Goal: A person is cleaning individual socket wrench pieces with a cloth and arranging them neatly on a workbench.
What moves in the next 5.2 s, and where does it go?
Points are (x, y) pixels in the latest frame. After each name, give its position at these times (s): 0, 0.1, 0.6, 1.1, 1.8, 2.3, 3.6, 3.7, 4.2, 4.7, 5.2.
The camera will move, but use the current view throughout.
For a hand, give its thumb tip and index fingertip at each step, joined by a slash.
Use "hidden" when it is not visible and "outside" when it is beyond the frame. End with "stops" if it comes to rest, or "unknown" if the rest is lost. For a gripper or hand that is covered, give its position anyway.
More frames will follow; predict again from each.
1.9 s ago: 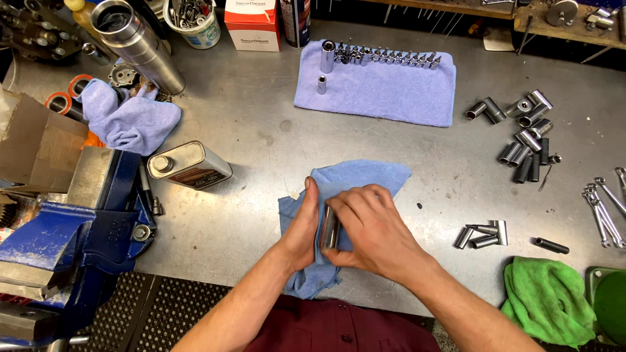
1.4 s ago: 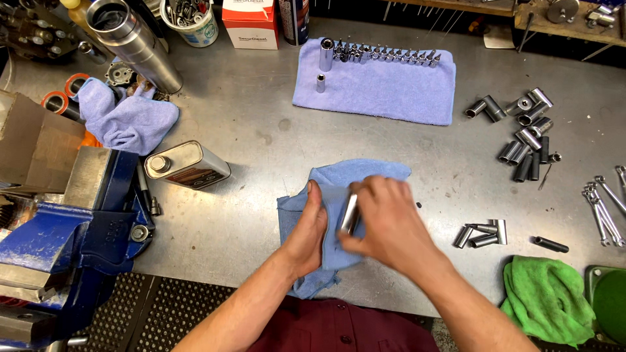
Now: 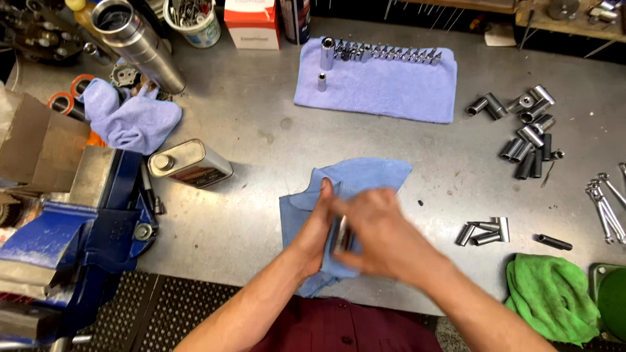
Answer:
large chrome deep socket: (341, 236) (338, 241) (344, 225) (352, 225) (344, 251) hidden (346, 245) (350, 237) (342, 236) (354, 246) (361, 221)
light blue microfiber cloth: (350, 191) (352, 188) (350, 193) (349, 193) (354, 195) (353, 190) (348, 203) (348, 200) (350, 197) (351, 200) (349, 211)
left hand: (323, 183)/(366, 202) (322, 172)/(369, 201) (321, 183)/(365, 196) (323, 184)/(371, 201) (321, 184)/(373, 208) (325, 190)/(375, 195) (313, 184)/(369, 190) (323, 194)/(366, 194) (319, 187)/(372, 200) (330, 192)/(367, 193) (338, 204)/(376, 208)
right hand: (336, 255)/(326, 201) (334, 263)/(318, 209) (342, 251)/(340, 201) (349, 241)/(342, 193) (339, 266)/(333, 217) (357, 247)/(333, 199) (339, 276)/(344, 219) (338, 269)/(352, 217) (346, 271)/(348, 210) (347, 271)/(350, 215) (360, 247)/(362, 195)

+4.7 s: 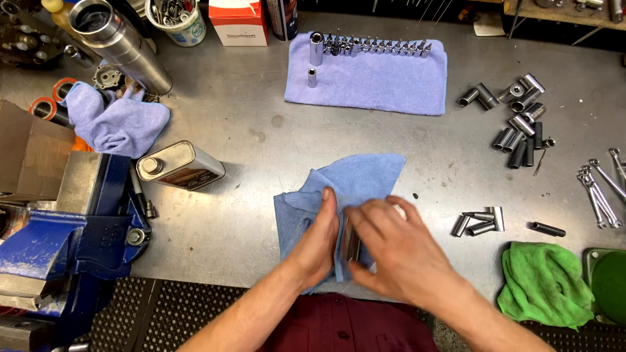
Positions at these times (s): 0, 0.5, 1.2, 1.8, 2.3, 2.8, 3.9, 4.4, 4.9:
large chrome deep socket: (352, 242) (358, 216) (370, 242) (367, 222) (372, 229) (389, 220) (374, 258) (400, 245) (398, 247)
light blue microfiber cloth: (347, 196) (346, 207) (347, 207) (352, 200) (361, 190) (366, 193) (370, 192) (368, 193) (366, 197)
left hand: (326, 189)/(364, 188) (334, 201)/(373, 203) (310, 197)/(346, 194) (307, 213)/(337, 187) (361, 255)/(352, 190) (327, 219)/(349, 188) (368, 267)/(377, 217) (345, 249)/(354, 213) (352, 247)/(389, 233)
right hand: (346, 268)/(347, 211) (358, 242)/(359, 190) (376, 267)/(380, 218) (395, 223)/(379, 212) (386, 222)/(392, 251) (373, 232)/(369, 211) (361, 270)/(386, 272) (387, 260)/(422, 270) (384, 256)/(415, 271)

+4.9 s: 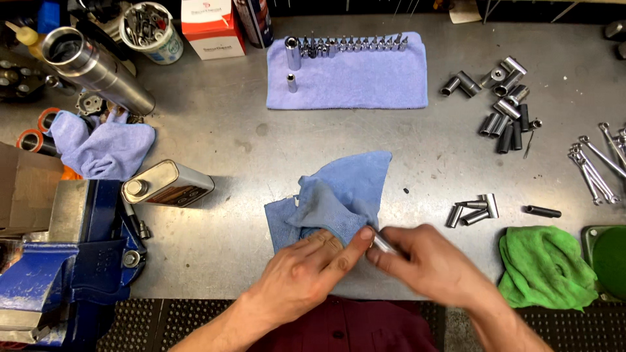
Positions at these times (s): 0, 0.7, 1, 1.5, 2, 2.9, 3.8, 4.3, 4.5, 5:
large chrome deep socket: (382, 244) (381, 259) (378, 253) (315, 211) (321, 213) (331, 217) (412, 186) hidden hidden hidden
light blue microfiber cloth: (342, 198) (346, 204) (349, 203) (334, 222) (334, 246) (355, 239) (386, 227) (389, 239) (392, 238) (394, 261)
left hand: (335, 249)/(366, 233) (318, 285)/(352, 273) (361, 265)/(365, 252) (295, 200)/(325, 202) (306, 224)/(319, 208) (327, 235)/(337, 242) (343, 290)/(346, 274) (327, 265)/(339, 244) (321, 260)/(337, 238) (338, 259)/(347, 230)
right hand: (368, 254)/(401, 267) (378, 278)/(368, 243) (362, 270)/(363, 238) (357, 220)/(358, 190) (357, 247)/(352, 209) (339, 254)/(342, 228) (402, 205)/(403, 164) (434, 178)/(394, 189) (396, 206)/(390, 176) (436, 185)/(394, 228)

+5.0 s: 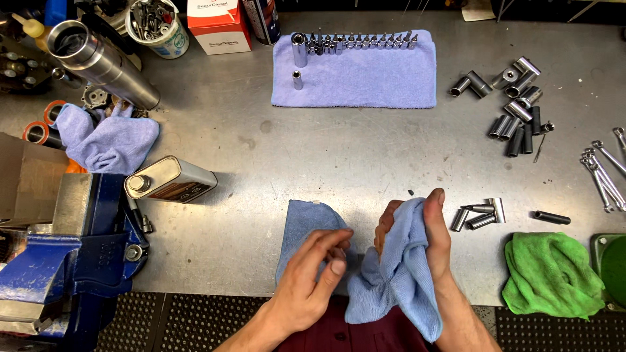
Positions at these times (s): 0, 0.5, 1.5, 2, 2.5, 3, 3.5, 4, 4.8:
large chrome deep socket: hidden (383, 212) (341, 221) (329, 224) (343, 238) (384, 202) (365, 122) (327, 48) (316, 47)
light blue microfiber cloth: (396, 269) (379, 249) (376, 259) (365, 244) (350, 260) stops
left hand: (339, 264)/(350, 234) (383, 278)/(350, 203) (343, 247)/(340, 212) (307, 230)/(329, 247) (321, 240)/(334, 262) (335, 248)/(356, 242) (315, 214)/(324, 206) (278, 221)/(286, 215) (285, 224)/(288, 217)
right hand: (442, 191)/(398, 233) (376, 219)/(361, 199) (388, 228)/(364, 238) (389, 231)/(345, 210) (362, 253)/(359, 220) (403, 215)/(391, 194) (377, 131)/(381, 114) (321, 57)/(319, 45) (309, 54)/(312, 38)

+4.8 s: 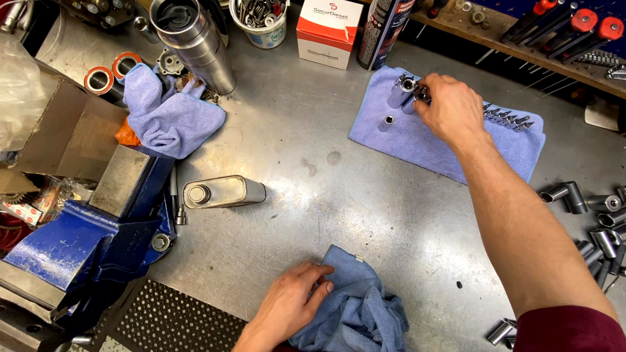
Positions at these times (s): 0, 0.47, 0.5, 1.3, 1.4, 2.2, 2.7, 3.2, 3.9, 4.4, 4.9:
light blue microfiber cloth: (367, 315) (367, 315) (367, 315) (360, 323) (367, 318) (424, 155) (435, 140) (399, 306) (395, 320) (398, 324) (391, 319)
left hand: (331, 285)/(332, 274) (336, 298)/(335, 281) (338, 300)/(337, 282) (371, 337)/(370, 318) (369, 334)/(371, 311) (333, 279)/(335, 263) (340, 285)/(343, 267) outside/(411, 317) outside (434, 319)/(425, 316) (425, 318)/(415, 318)
right hand: (415, 104)/(424, 87) (435, 109)/(442, 101) (438, 114)/(442, 109) outside/(384, 324) (401, 337)/(395, 315) (411, 110)/(422, 90) (482, 119)/(483, 111) (453, 309)/(444, 296) outside outside (592, 273)/(625, 257)

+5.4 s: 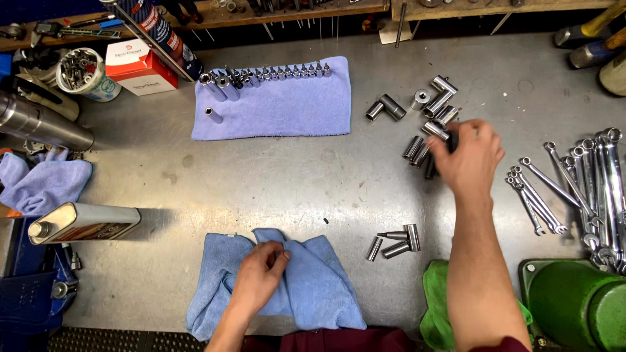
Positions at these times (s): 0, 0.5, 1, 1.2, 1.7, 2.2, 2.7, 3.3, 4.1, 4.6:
light blue microfiber cloth: (308, 282) (310, 281) (300, 284) (291, 285) (180, 287) outside (75, 217) (266, 230) (284, 221) (255, 196)
chrome socket: (446, 115) (448, 112) (392, 202) (343, 241) (264, 248) (132, 261) hidden hidden (271, 282) (274, 293)
left hand: (287, 255)/(286, 253) (255, 256)/(296, 250) (245, 271)/(284, 253) (213, 260)/(281, 234) (148, 253)/(167, 253) outside outside (204, 249)/(209, 256) (267, 261)/(273, 256) (212, 198)/(218, 190)
right hand: (428, 138)/(450, 128) (438, 123)/(459, 109) (398, 200)/(394, 177) (340, 241)/(339, 220) (219, 272)/(213, 205) (115, 289)/(148, 281) (198, 331)/(251, 293) (318, 259)/(330, 267) (275, 296)/(272, 287) (298, 224)/(285, 184)

